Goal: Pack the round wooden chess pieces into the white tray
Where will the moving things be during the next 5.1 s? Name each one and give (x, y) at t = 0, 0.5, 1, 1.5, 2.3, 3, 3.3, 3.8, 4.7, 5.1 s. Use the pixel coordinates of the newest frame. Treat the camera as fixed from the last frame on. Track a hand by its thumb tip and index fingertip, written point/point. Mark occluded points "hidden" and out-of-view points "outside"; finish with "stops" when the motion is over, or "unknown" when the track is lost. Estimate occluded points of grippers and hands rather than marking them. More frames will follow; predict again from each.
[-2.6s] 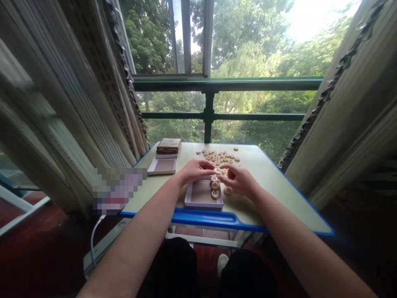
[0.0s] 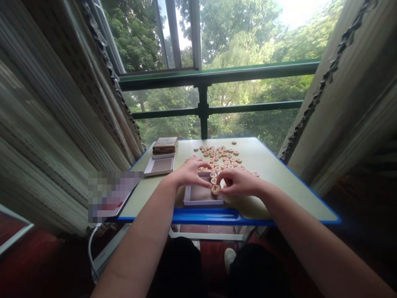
left hand: (212, 188)/(212, 171) (211, 192)/(212, 168) (211, 191)/(212, 168) (206, 171)/(208, 165) (200, 168)/(205, 169) (201, 167)/(204, 169) (202, 161)/(206, 161) (206, 151)/(207, 153) (206, 155)/(206, 157) (210, 157)/(211, 159)
right hand: (218, 192)/(218, 187) (219, 192)/(218, 187) (219, 189)/(220, 187) (222, 168)/(222, 168) (223, 164)/(224, 170) (222, 165)/(221, 165) (226, 161)/(226, 163) (229, 149)/(225, 152) (218, 163)/(215, 163) (219, 161)/(219, 159)

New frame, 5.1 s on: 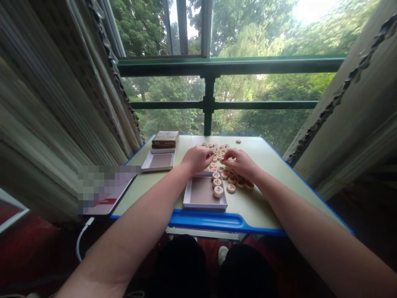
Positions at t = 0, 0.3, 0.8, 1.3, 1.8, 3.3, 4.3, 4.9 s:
round wooden chess piece: (222, 161) (220, 156) (221, 155) (224, 156) (217, 192) (219, 198) stops
left hand: (213, 156)/(213, 157) (219, 160)/(219, 152) (222, 160)/(218, 157) (222, 162)/(221, 158) (216, 198)/(215, 187) (220, 205)/(216, 203) (217, 204)/(217, 203) (215, 203)/(214, 205)
right hand: (222, 160)/(222, 158) (220, 158)/(220, 154) (222, 161)/(219, 153) (223, 161)/(219, 154) (226, 202)/(223, 191) (221, 205)/(220, 197) (223, 203)/(220, 203) (223, 206)/(219, 207)

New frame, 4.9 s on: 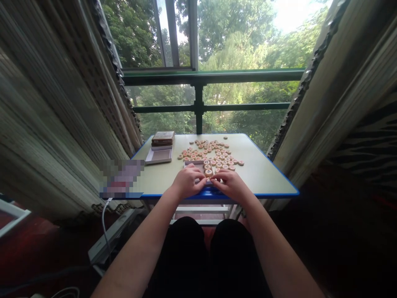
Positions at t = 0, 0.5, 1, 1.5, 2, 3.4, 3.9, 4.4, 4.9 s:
round wooden chess piece: hidden hidden hidden hidden hidden (208, 150) (215, 150) (216, 151) (215, 163)
left hand: (206, 179)/(205, 182) (204, 178)/(202, 183) (201, 162)/(200, 170) (213, 150)/(212, 152) (213, 154)/(211, 157) (210, 145)/(211, 157) (217, 156)/(215, 153) (216, 155)/(216, 151) (212, 149)/(212, 148)
right hand: (212, 180)/(210, 182) (217, 175)/(215, 177) (224, 153)/(221, 154) (219, 159)/(219, 160) (220, 159)/(221, 160) (218, 160)/(219, 161) (217, 150)/(218, 150) (218, 154)/(217, 151) (218, 164)/(215, 161)

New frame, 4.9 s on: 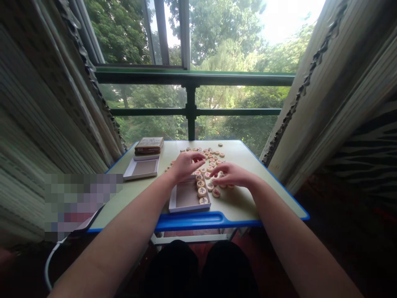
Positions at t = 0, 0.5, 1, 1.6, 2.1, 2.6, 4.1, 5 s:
round wooden chess piece: hidden hidden hidden hidden (223, 177) (222, 177) (212, 167) (212, 163)
left hand: (205, 163)/(206, 161) (202, 160)/(202, 160) (200, 157)/(199, 159) (199, 157)/(198, 159) (198, 156)/(198, 159) (198, 157)/(198, 160) (214, 172)/(211, 168) (211, 168)/(211, 161)
right hand: (212, 182)/(210, 177) (210, 182)/(209, 180) (214, 181)/(211, 179) (223, 172)/(221, 173) (224, 175)/(225, 175) (223, 177)/(225, 177) (212, 169)/(213, 168) (213, 167)/(212, 160)

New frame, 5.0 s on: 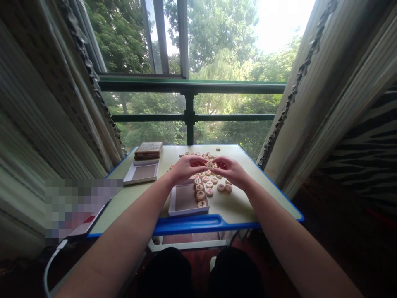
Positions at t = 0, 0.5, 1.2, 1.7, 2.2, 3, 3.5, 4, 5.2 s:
round wooden chess piece: (210, 165) (207, 179) (204, 202) (202, 201) (200, 205) stops
round wooden chess piece: hidden hidden hidden hidden hidden (209, 184) (209, 184) (209, 184) (196, 177)
left hand: (209, 170)/(209, 163) (201, 180)/(205, 174) (191, 200)/(201, 199) (190, 206)/(198, 202) (188, 206)/(196, 204) (190, 179)/(192, 179) (194, 184)/(192, 181) (195, 183)/(193, 181) (195, 179)/(195, 176)
right hand: (211, 169)/(210, 163) (208, 182)/(206, 176) (208, 204)/(205, 197) (208, 203)/(204, 198) (209, 181)/(210, 182) (212, 185)/(210, 183) (211, 184)/(211, 182) (211, 183)/(211, 182) (198, 180)/(199, 176)

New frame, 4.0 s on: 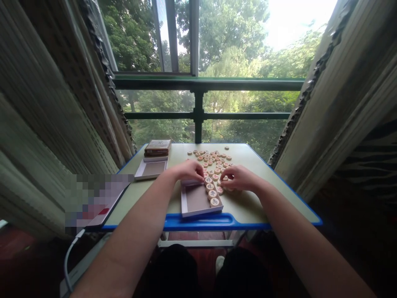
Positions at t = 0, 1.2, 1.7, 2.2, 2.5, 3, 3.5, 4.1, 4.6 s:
round wooden chess piece: (220, 183) (206, 175) (205, 174) (203, 181) (202, 182) stops
left hand: (205, 181)/(202, 179) (206, 177)/(205, 174) (206, 175)/(206, 169) (201, 185)/(198, 180) (200, 186)/(197, 181) (200, 189)/(198, 182) (200, 188)/(199, 181) (199, 187)/(199, 181) (197, 185)/(199, 181)
right hand: (221, 182)/(221, 181) (209, 178)/(210, 174) (208, 173)/(209, 170) (216, 168)/(216, 172) stops

